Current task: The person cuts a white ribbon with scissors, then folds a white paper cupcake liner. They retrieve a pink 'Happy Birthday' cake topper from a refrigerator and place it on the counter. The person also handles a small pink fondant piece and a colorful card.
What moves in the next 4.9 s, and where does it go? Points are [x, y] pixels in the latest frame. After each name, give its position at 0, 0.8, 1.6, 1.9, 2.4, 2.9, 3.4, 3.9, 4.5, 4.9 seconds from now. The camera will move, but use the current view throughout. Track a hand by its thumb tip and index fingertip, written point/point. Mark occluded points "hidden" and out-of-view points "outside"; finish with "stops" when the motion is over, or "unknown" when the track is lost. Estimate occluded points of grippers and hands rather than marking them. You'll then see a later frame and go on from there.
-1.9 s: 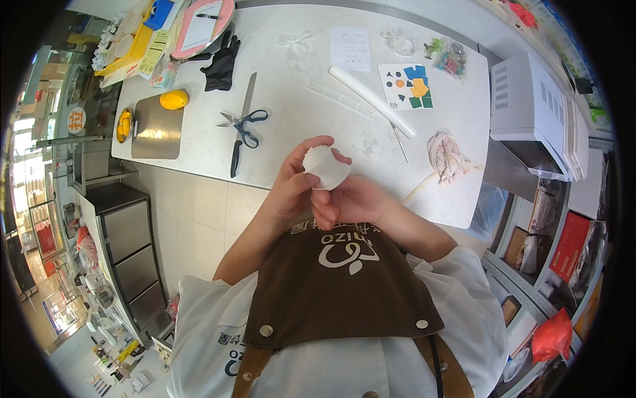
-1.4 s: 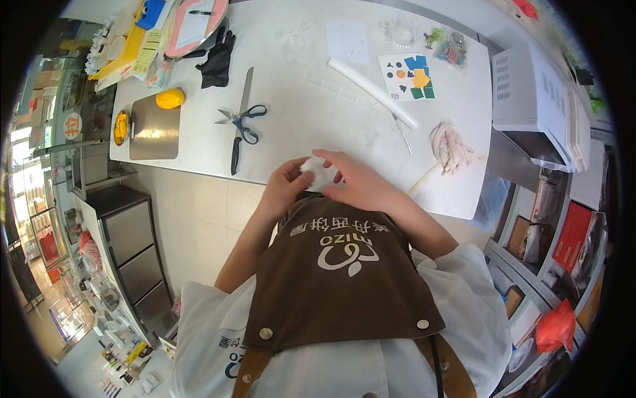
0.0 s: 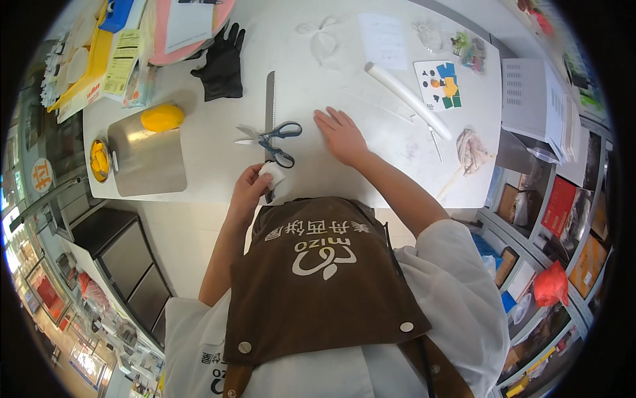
white ribbon roll: [273, 175] [393, 182] [521, 249] [495, 298] [485, 318] [483, 324] [498, 335] [498, 338] hidden hidden
left hand: [268, 175]/[269, 167] [392, 182]/[395, 176] [520, 246]/[519, 239] [495, 294]/[494, 292] [485, 316]/[484, 315] [495, 314]/[497, 312] [488, 304]/[492, 297] [484, 305]/[487, 298] [480, 304]/[481, 301] [445, 328]/[458, 321]
right hand: [330, 134]/[318, 118] [519, 200]/[521, 188] [518, 260]/[529, 253] [493, 302]/[500, 301] [488, 320]/[487, 318] [485, 323]/[484, 322] [500, 333]/[499, 337] [500, 335]/[501, 337] [470, 334]/[472, 334] [460, 307]/[460, 305]

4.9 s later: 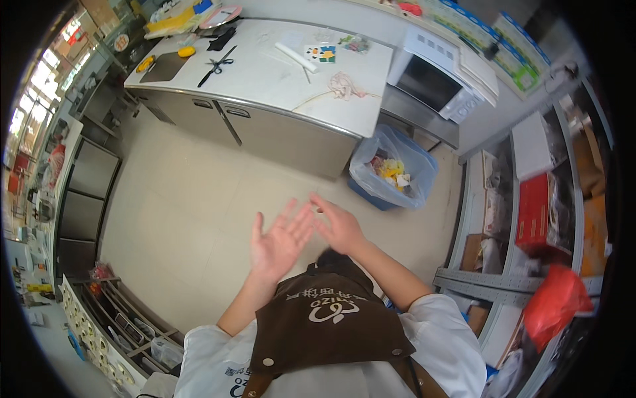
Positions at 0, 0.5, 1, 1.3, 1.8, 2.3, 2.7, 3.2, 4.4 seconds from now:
blue-handled scissors: [218, 65] [218, 65] [218, 65] [224, 68] [239, 70] [246, 65] stops
white ribbon bow: hidden hidden [264, 37] [264, 37] [268, 39] [287, 20] [321, 28] [328, 32] [330, 24]
white card with colorful fondant shapes: [320, 54] [320, 54] [320, 54] [320, 54] [320, 54] [320, 54] [320, 54] [320, 54] [327, 65]
left hand: [266, 209]/[293, 204] [223, 121]/[232, 122] [200, 78]/[206, 80] [198, 60]/[203, 62] [264, 39]/[265, 37] [288, 20]/[289, 19] [319, 31]/[322, 25] [322, 38]/[323, 38] [310, 62]/[312, 64]
right hand: [319, 225]/[313, 209] [291, 112]/[288, 109] [226, 70]/[231, 60] [232, 78]/[233, 69] [252, 82]/[256, 74] [282, 99]/[284, 95] [333, 105]/[336, 100] [326, 89]/[325, 87] [346, 67]/[343, 70]

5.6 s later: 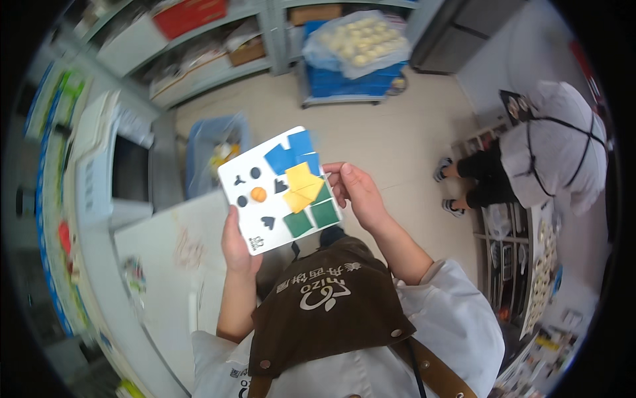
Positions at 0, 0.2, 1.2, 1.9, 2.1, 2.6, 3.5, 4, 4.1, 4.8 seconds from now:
white card with colorful fondant shapes: [279, 190] [313, 86] [420, 4] [405, 0] outside [441, 10] outside stops
steel refrigerator door: [477, 15] [477, 15] [477, 15] outside outside outside [491, 13] [485, 5] stops
left hand: [231, 208]/[248, 191] [264, 100]/[281, 95] outside/[403, 3] outside/[393, 1] outside/[395, 0] [425, 8]/[428, 13] [439, 10]/[440, 13] [441, 17]/[438, 14] stops
right hand: [345, 164]/[320, 171] [409, 97]/[389, 106] [464, 57]/[462, 58] outside outside [480, 14]/[483, 15] [490, 25]/[499, 32] [486, 24]/[496, 28] stops

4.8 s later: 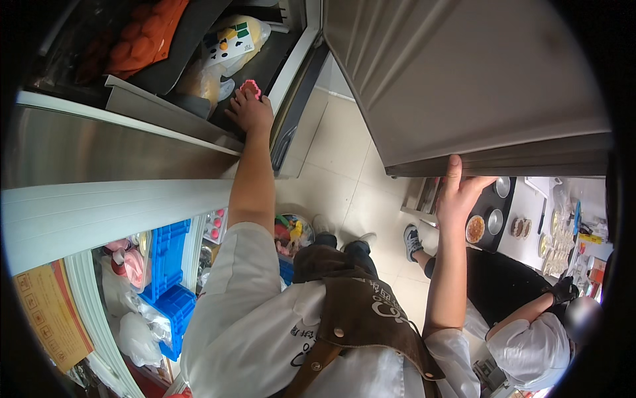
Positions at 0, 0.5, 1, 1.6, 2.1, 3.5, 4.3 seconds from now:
steel refrigerator door: [462, 85] [466, 87] [466, 87] [495, 63] [169, 115] outside hidden
pink silicone mold: [250, 91] [249, 91] [251, 89] [292, 129] [284, 237] outside outside
Happy Birthday chocolate topper: [250, 90] [249, 91] [251, 89] hidden hidden outside outside
left hand: [263, 98]/[247, 89] [260, 98]/[240, 91] [262, 96]/[240, 87] [293, 128]/[290, 128] [279, 231]/[290, 230] [427, 390]/[428, 385] outside
right hand: [455, 155]/[489, 150] [450, 155]/[483, 151] [444, 156]/[481, 153] [386, 173]/[437, 152] [226, 157]/[256, 106] [423, 393]/[423, 389] outside

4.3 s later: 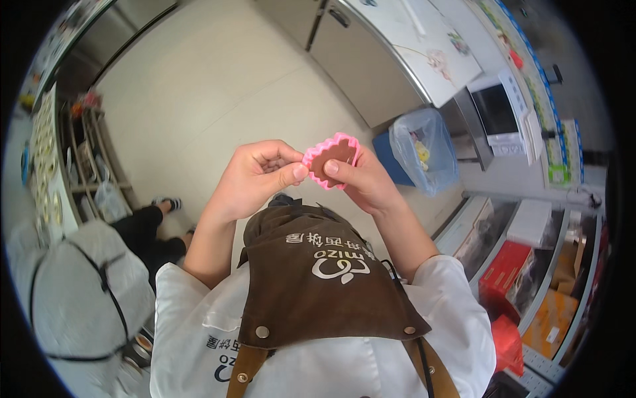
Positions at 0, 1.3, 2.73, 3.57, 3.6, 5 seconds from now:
pink silicone mold: [332, 160] outside outside stops
Happy Birthday chocolate topper: [332, 161] outside outside outside outside [458, 0]
left hand: [304, 168]/[304, 165] outside outside outside outside outside
right hand: [328, 159]/[318, 153] outside outside outside outside [465, 0]/outside

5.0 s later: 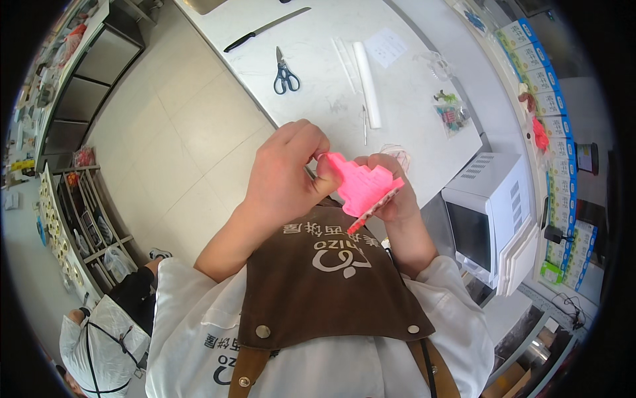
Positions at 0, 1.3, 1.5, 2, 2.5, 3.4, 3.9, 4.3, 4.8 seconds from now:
pink silicone mold: [362, 186] [344, 127] [337, 136] [336, 139] [333, 148] [379, 159] hidden hidden hidden
Happy Birthday chocolate topper: [375, 209] [332, 141] [322, 148] [318, 147] [308, 147] [282, 220] [312, 142] [328, 146] [333, 141]
left hand: [325, 161]/[317, 156] [330, 161]/[322, 132] [321, 152]/[328, 141] [312, 147]/[327, 141] [288, 146]/[318, 146] [281, 223]/[292, 210] [272, 146]/[301, 142] [305, 152]/[314, 150] [303, 151]/[309, 156]
right hand: [394, 217]/[373, 187] [342, 150]/[343, 143] [338, 155]/[337, 151] [350, 145]/[337, 145] [346, 143]/[326, 144] [312, 205]/[293, 219] [334, 158]/[330, 158] [347, 153]/[336, 146] [357, 147]/[343, 145]

